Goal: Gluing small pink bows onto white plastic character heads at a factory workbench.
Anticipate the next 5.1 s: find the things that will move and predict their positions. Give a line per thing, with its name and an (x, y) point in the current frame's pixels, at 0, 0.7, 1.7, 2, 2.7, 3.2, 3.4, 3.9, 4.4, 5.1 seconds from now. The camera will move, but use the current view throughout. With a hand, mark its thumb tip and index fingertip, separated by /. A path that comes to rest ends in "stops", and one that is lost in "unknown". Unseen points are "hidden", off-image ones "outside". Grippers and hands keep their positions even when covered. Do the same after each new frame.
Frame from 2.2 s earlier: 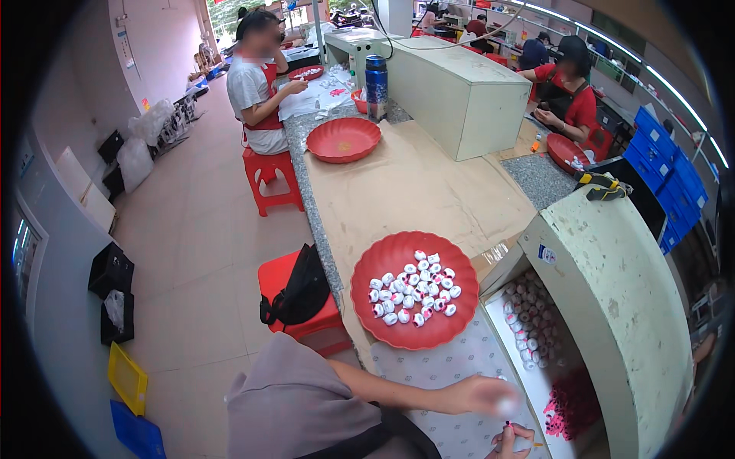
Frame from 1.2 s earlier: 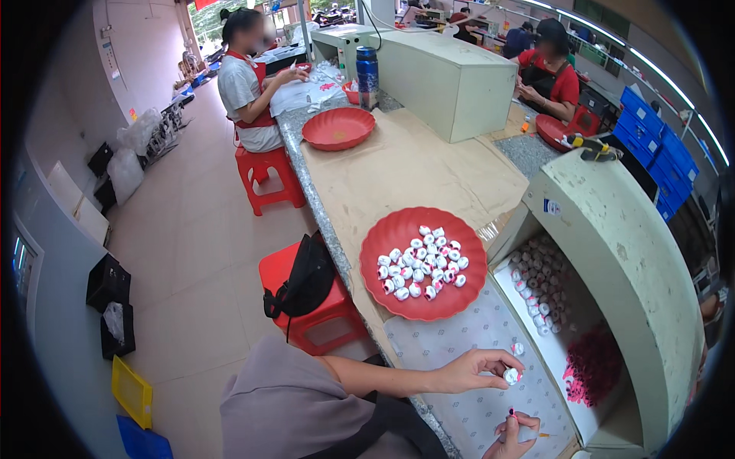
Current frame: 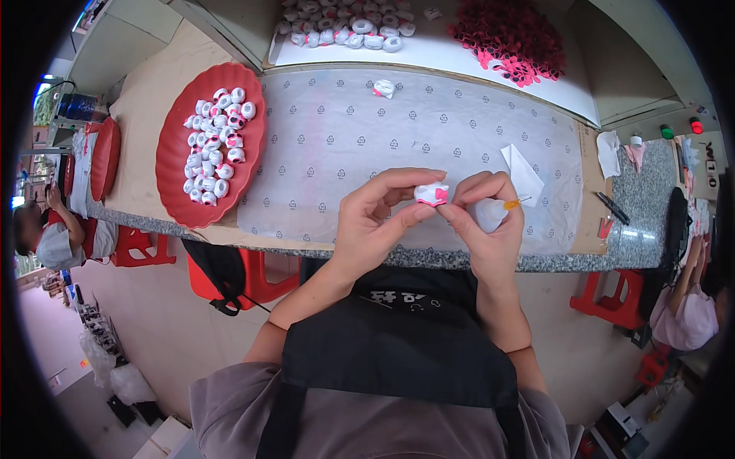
white plastic character head: (431, 194) (443, 219) (473, 169) (472, 184) (465, 202) (444, 181) (446, 186) (449, 194) (455, 200) (335, 169)
glue bottle with orange nozzle: (491, 212) (488, 217) (514, 186) (514, 203) (509, 215) (547, 210) (527, 187) (500, 240) (497, 253) (560, 230)
folded white tissue: (523, 174) (523, 174) (523, 174) (523, 174) (523, 174) (523, 174) (511, 164) (462, 206) (455, 217) (526, 184)
small pink and black bow: (438, 204) (445, 228) (474, 180) (474, 194) (467, 211) (449, 189) (451, 194) hidden hidden hidden
left hand: (429, 213)/(430, 179) (431, 232)/(444, 211) (465, 182)/(476, 154) (463, 200)/(473, 168) (457, 214)/(465, 188) (437, 192)/(441, 167) (438, 196)/(443, 173) (449, 208)/(446, 182) (447, 211)/(451, 184) (357, 182)/(341, 155)
right hand: (444, 211)/(460, 194) (446, 235)/(449, 208) (475, 185)/(476, 159) (477, 200)/(478, 169) (467, 214)/(473, 185) (510, 198)/(518, 175) (521, 183)/(526, 166) (466, 208)/(478, 198) (470, 221)/(476, 210) (528, 209)/(534, 202)

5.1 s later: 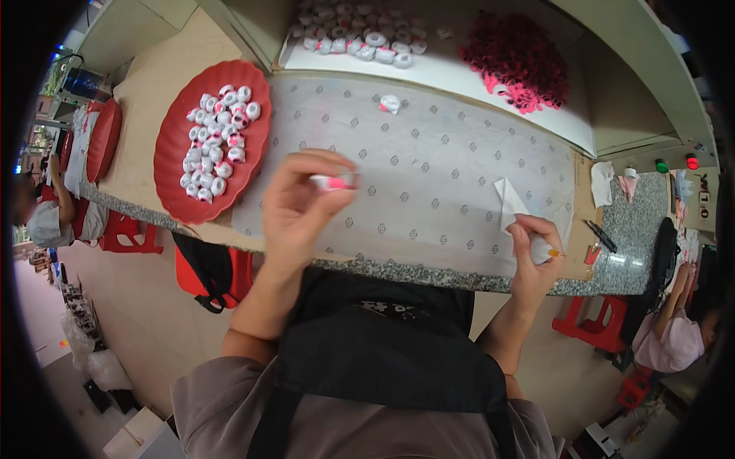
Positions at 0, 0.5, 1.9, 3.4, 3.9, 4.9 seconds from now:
white plastic character head: (331, 182) (248, 115) (246, 155) stops
white plastic character head: (389, 104) (389, 104) (423, 208) (433, 215) (434, 219) (377, 184)
glue bottle with orange nozzle: (541, 249) (525, 241) (501, 278) (498, 282) (495, 283) (492, 83)
left hand: (351, 197)/(337, 169) (275, 104)/(269, 103) (421, 226)/(421, 183) (429, 232)/(433, 193) (435, 240)/(442, 200) (373, 202)/(372, 164)
right hand: (511, 229)/(517, 222) (496, 229)/(510, 209) (457, 299)/(522, 273) (474, 295)/(524, 279) (473, 294)/(518, 279) (480, 87)/(494, 83)

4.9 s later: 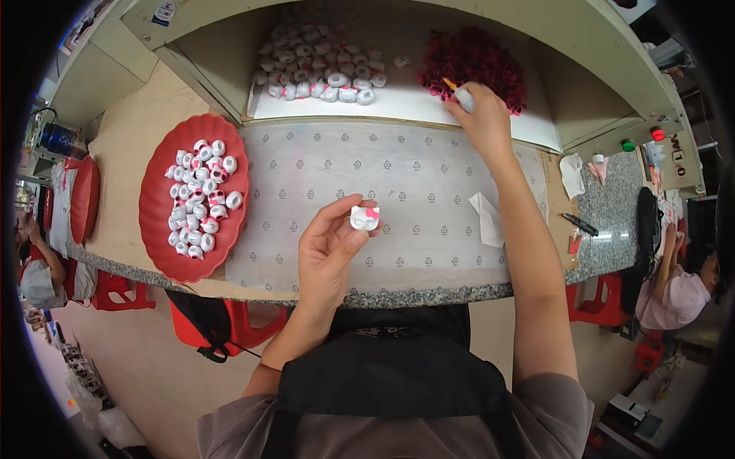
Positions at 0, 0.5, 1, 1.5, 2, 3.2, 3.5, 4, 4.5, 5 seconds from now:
white plastic character head: (365, 217) (372, 213) (389, 220) (402, 217) (415, 233) (422, 249) (422, 262) (320, 225) hidden hidden
white plastic character head: (402, 62) (402, 62) (402, 62) (402, 62) (402, 62) (402, 62) (402, 62) (402, 62) (402, 100) (400, 159)
glue bottle with orange nozzle: (463, 98) (463, 118) (469, 119) (498, 224) (472, 235) (463, 252) (466, 257) (435, 247) (473, 245) (492, 222)
small pink and black bow: hidden hidden (449, 114) (438, 228) (418, 240) (424, 258) (426, 271) hidden hidden hidden
left hand: (364, 235)/(358, 198) (371, 229)/(365, 193) (389, 235)/(384, 199) (402, 234)/(395, 197) (413, 245)/(415, 223) (410, 264)/(413, 236) (418, 279)/(417, 254) (330, 237)/(317, 216) (399, 63)/(411, 55) (386, 159)/(401, 142)
right hand: (452, 103)/(464, 96) (459, 122)/(456, 107) (463, 120)/(461, 108) (450, 227)/(457, 218) (432, 238)/(445, 224) (424, 260)/(423, 234) (426, 278)/(428, 244) (402, 252)/(403, 205) (443, 254)/(455, 202) (490, 232)/(492, 194)

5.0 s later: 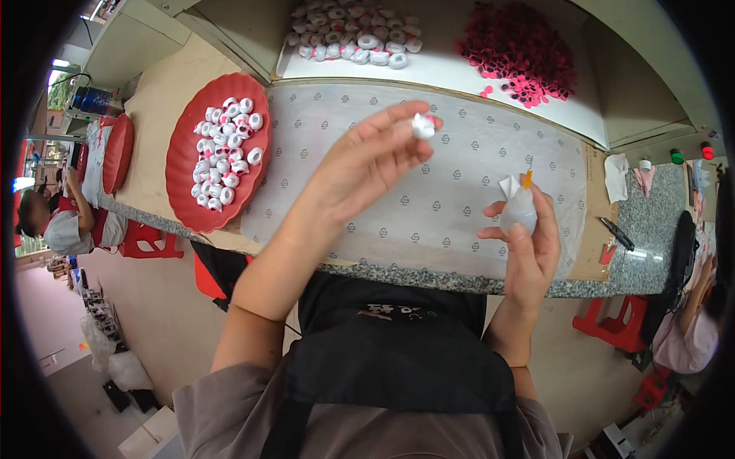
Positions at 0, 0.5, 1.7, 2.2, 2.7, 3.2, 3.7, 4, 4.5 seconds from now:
white plastic character head: (423, 126) (418, 202) (415, 213) (419, 217) (422, 215) (362, 175) (389, 180) (402, 192) (427, 211)
glue bottle with orange nozzle: (519, 212) (533, 269) (481, 298) (476, 300) (482, 294) (511, 104) (516, 196) (489, 226) (489, 229)
small pink and black bow: (486, 92) (486, 92) (486, 92) (486, 92) (486, 92) (486, 92) (468, 181) (433, 217) (428, 220)
left hand: (406, 125)/(425, 109) (401, 206)/(419, 181) (414, 233)/(413, 189) (418, 238)/(418, 195) (421, 236)/(421, 199) (367, 195)/(355, 156) (394, 201)/(387, 162) (405, 209)/(399, 177) (421, 225)/(423, 200)
right hand: (515, 223)/(523, 180) (520, 293)/(564, 255) (446, 317)/(511, 294) (438, 318)/(504, 299) (436, 311)/(504, 292) (495, 109)/(505, 95) (477, 178)/(482, 169) (446, 218)/(454, 208) (443, 221)/(450, 216)

